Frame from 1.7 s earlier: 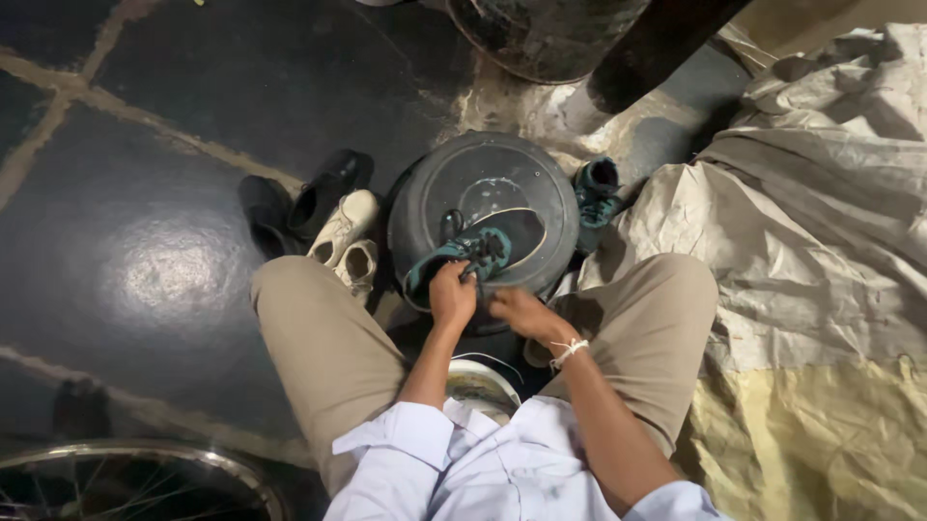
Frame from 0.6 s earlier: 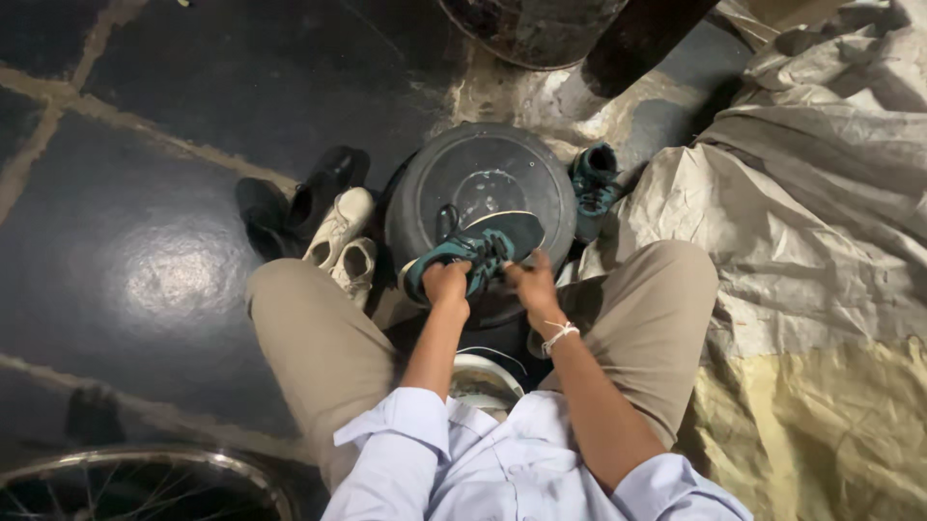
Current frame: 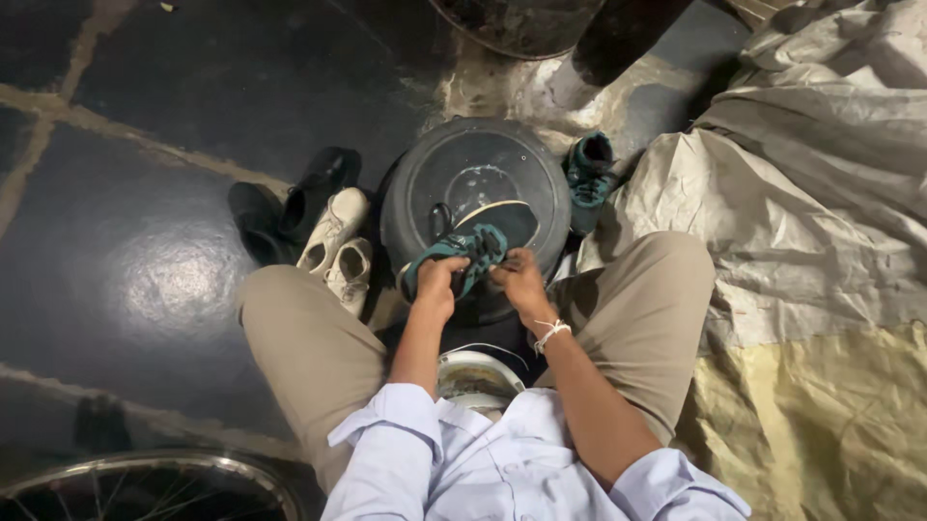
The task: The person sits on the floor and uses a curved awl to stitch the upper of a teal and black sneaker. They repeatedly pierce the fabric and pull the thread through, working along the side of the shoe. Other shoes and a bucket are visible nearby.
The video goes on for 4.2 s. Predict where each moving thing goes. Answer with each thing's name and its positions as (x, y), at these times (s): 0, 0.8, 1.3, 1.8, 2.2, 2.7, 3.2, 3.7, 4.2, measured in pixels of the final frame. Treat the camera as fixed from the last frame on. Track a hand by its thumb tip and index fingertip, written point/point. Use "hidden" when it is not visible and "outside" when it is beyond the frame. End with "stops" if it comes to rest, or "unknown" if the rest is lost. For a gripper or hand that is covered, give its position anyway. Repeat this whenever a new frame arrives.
teal and black sneaker: (471, 249) (480, 211) (477, 216) (458, 224) (463, 225) (459, 226) (461, 230) (460, 226) (453, 231)
black shoelace: (487, 262) (486, 249) (481, 251) (470, 257) (470, 267) (476, 263) (468, 275) stops
left hand: (468, 261)/(464, 251) (462, 241)/(457, 228) (452, 227)/(456, 220) (439, 222)/(442, 214) (443, 228)/(442, 218) (466, 251)/(449, 222) (469, 251)/(453, 227) (464, 255)/(451, 226) (453, 268)/(444, 224)
right hand: (491, 268)/(505, 255) (499, 243)/(507, 242) (499, 242)/(504, 248) (475, 263)/(475, 271) (473, 281)/(478, 291) (479, 271)/(481, 280) (470, 286)/(472, 289) (466, 289)/(467, 296) (479, 280)/(481, 283)

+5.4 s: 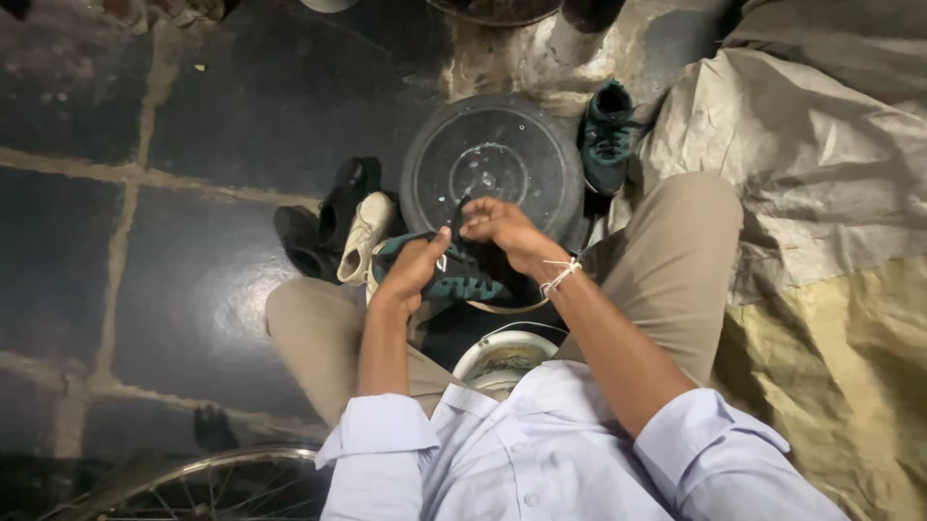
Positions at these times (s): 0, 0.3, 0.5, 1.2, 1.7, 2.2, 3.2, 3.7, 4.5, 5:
teal and black sneaker: (458, 274) (448, 269) (447, 268) (443, 229) (435, 232) (445, 228) (425, 219) (444, 223) (462, 240) (459, 242)
black shoelace: (461, 220) (459, 220) (458, 220) (488, 232) (441, 236) (467, 262) (487, 250) (514, 230) (513, 269) (481, 259)
left hand: (445, 232)/(456, 250) (439, 232)/(445, 251) (436, 234)/(442, 248) (416, 237)/(419, 229) (422, 238)/(424, 226) (412, 231)/(427, 222) (396, 232)/(399, 222) (412, 231)/(417, 221) (445, 235)/(451, 243) (441, 256)/(411, 239)
right hand: (467, 231)/(463, 213) (470, 216)/(470, 195) (468, 214)/(470, 193) (533, 185)/(539, 180) (488, 279)/(456, 232) (470, 283)/(472, 269) (578, 255)/(560, 245) (684, 216)/(650, 191) (571, 195)/(557, 194) (494, 241)/(489, 248)

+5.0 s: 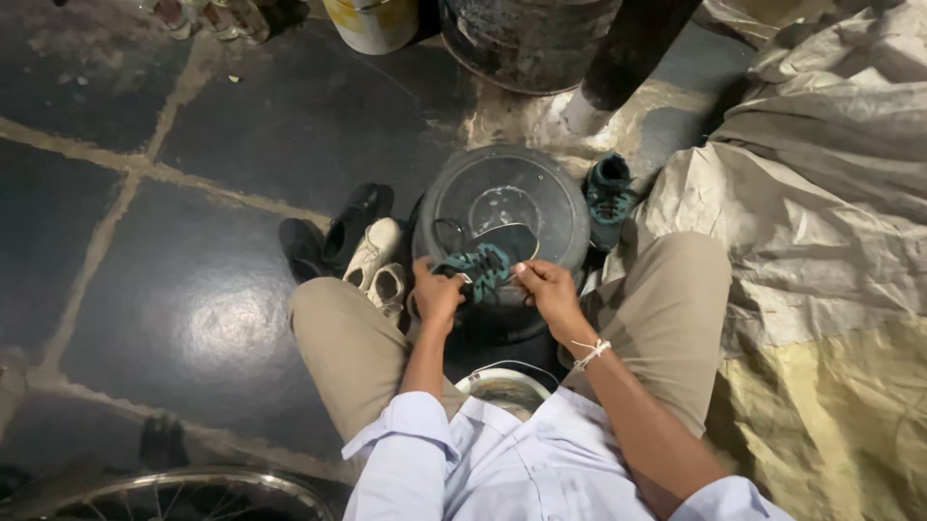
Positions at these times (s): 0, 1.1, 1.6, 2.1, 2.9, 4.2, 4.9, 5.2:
black shoelace: (504, 284) (501, 269) (495, 274) (494, 275) (494, 274) (487, 276) stops
left hand: (463, 277)/(435, 258) (470, 263)/(468, 261) (473, 264)/(469, 262) (475, 264)/(471, 264) (475, 265)/(470, 264) (484, 268)/(481, 268) (472, 262)/(467, 265) (471, 259)/(468, 263)
right hand: (520, 268)/(513, 275) (513, 273)/(512, 275) (506, 274)/(506, 272) (505, 273)/(506, 272) (504, 274)/(505, 271) (499, 281)/(496, 272) (500, 298)/(530, 270) (515, 311)/(535, 275)

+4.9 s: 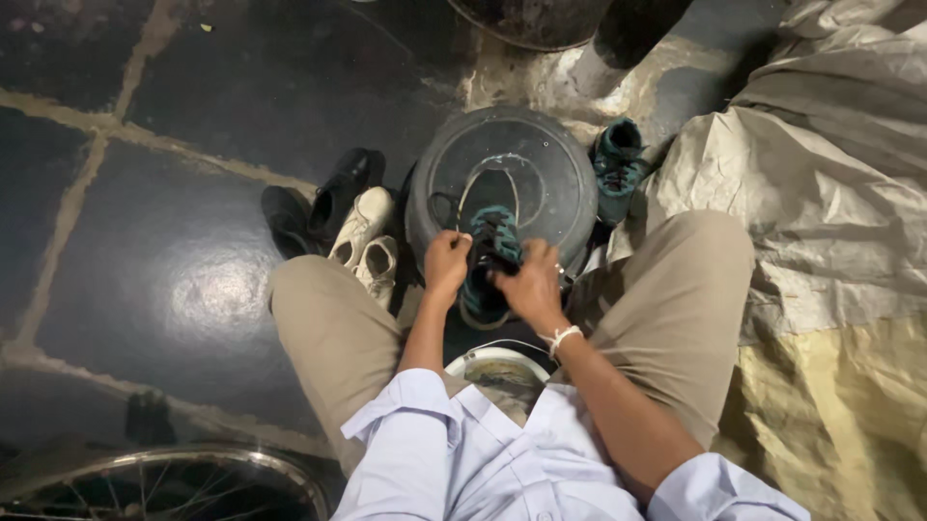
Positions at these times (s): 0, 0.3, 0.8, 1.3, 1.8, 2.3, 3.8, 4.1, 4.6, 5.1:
teal and black sneaker: (490, 243) (490, 242) (493, 236) (493, 231) (484, 230) (492, 256) (489, 263) (491, 233) (478, 222) (475, 233)
black shoelace: (478, 246) (483, 242) (485, 243) (483, 237) (475, 246) (479, 243) (519, 217) (487, 240) (466, 249) (500, 226)
left hand: (469, 235)/(464, 239) (468, 233)/(465, 236) (475, 236)/(472, 236) (473, 238)/(471, 237) (466, 249)/(439, 249) (476, 243)/(450, 229) (477, 235)/(489, 226) (460, 217)/(464, 203) (454, 211)/(454, 199) (465, 227)/(460, 200)
right hand: (498, 275)/(530, 245) (514, 287)/(536, 250) (501, 252)/(504, 231) (486, 250)/(487, 243) (479, 248)/(480, 240) (484, 245)/(487, 245) (556, 182)/(558, 181) (503, 244)/(502, 240) (465, 264)/(467, 266) (524, 226)/(521, 215)

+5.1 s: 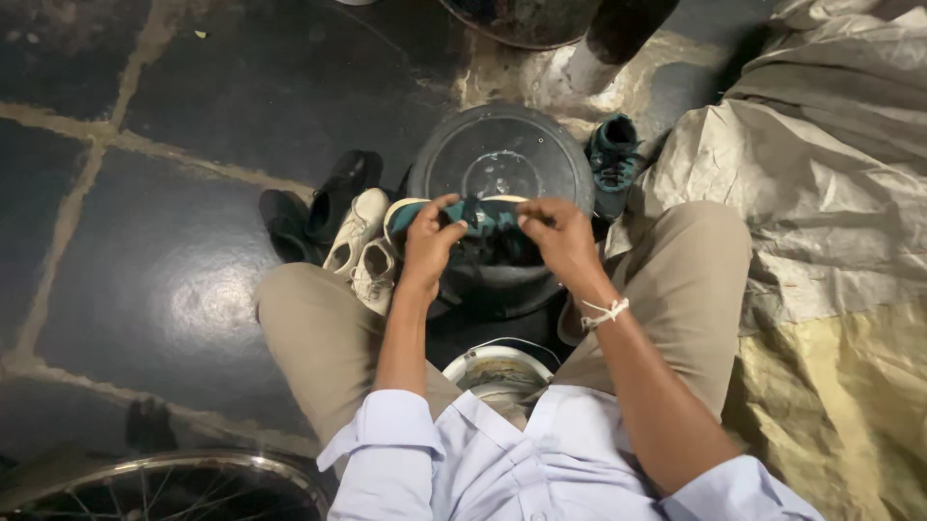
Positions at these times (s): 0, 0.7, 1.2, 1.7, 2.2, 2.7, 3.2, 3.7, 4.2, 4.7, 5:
teal and black sneaker: (475, 232) (492, 272) (485, 283) (483, 286) (491, 277) (495, 269) (494, 262) (497, 269) (490, 268) (497, 274) (498, 276)
black shoelace: (500, 224) (490, 228) (541, 205) (551, 208) (494, 236) (490, 234) (494, 230) (495, 243) stops
left hand: (465, 226)/(460, 198) (477, 233)/(476, 221) (464, 239)/(466, 230) (463, 242)/(466, 236) (480, 245)/(476, 222) (481, 250)/(477, 234) (495, 260)/(482, 246) (488, 253)/(482, 257) (484, 260)/(476, 247) (491, 239)/(473, 264) (489, 248)/(482, 258)
right hand: (525, 224)/(521, 212) (502, 223)/(500, 222) (599, 169)/(593, 170) (632, 165)/(626, 166) (491, 254)/(485, 235) (506, 233)/(503, 234) (504, 234)/(499, 230) (502, 242)/(496, 239) (501, 251)/(498, 244) (495, 243)/(496, 241) (501, 242)/(501, 240)

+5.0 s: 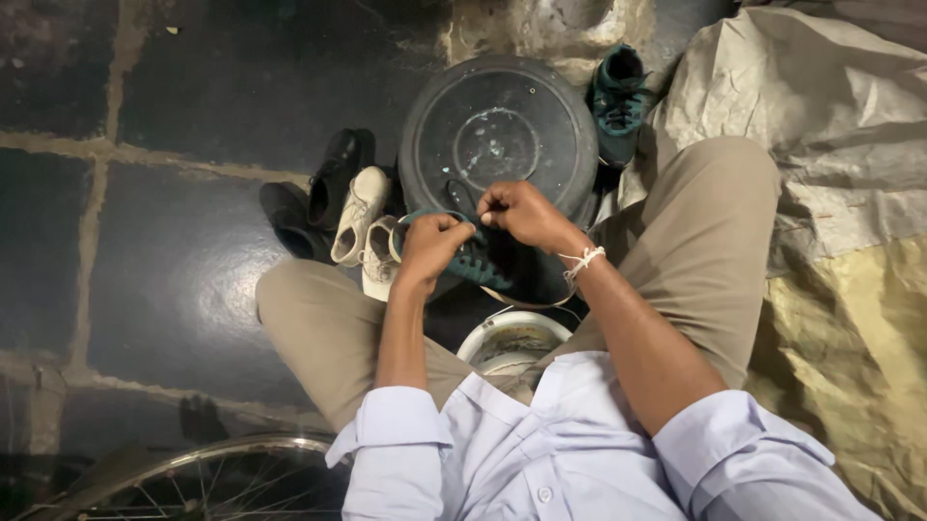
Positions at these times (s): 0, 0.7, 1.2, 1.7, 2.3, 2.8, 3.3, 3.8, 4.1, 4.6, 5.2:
teal and black sneaker: (484, 256) (491, 256) (498, 254) (497, 256) (462, 208) (483, 239) (493, 253) (488, 241) (490, 246) (510, 259) (506, 256)
black shoelace: (477, 221) (484, 212) (482, 202) (486, 199) (486, 176) (479, 202) (486, 185) (513, 167) (508, 135) (506, 189) (495, 186)
left hand: (470, 228)/(466, 239) (470, 227)/(443, 206) (473, 227)/(455, 190) (481, 226)/(480, 204) (450, 209)/(430, 172) (476, 227)/(459, 182) (478, 221)/(482, 206) (472, 226)/(472, 196) (468, 233)/(473, 202) (476, 237)/(490, 208) (480, 244)/(479, 199)
right hand: (484, 220)/(484, 217) (490, 204)/(486, 190) (493, 200)/(491, 183) (498, 188)/(495, 171) (511, 168)/(517, 160) (481, 201)/(490, 202) (498, 185)/(502, 172) (546, 152)/(553, 113) (547, 152)/(552, 92) (529, 199)/(534, 187) (500, 202)/(494, 190)

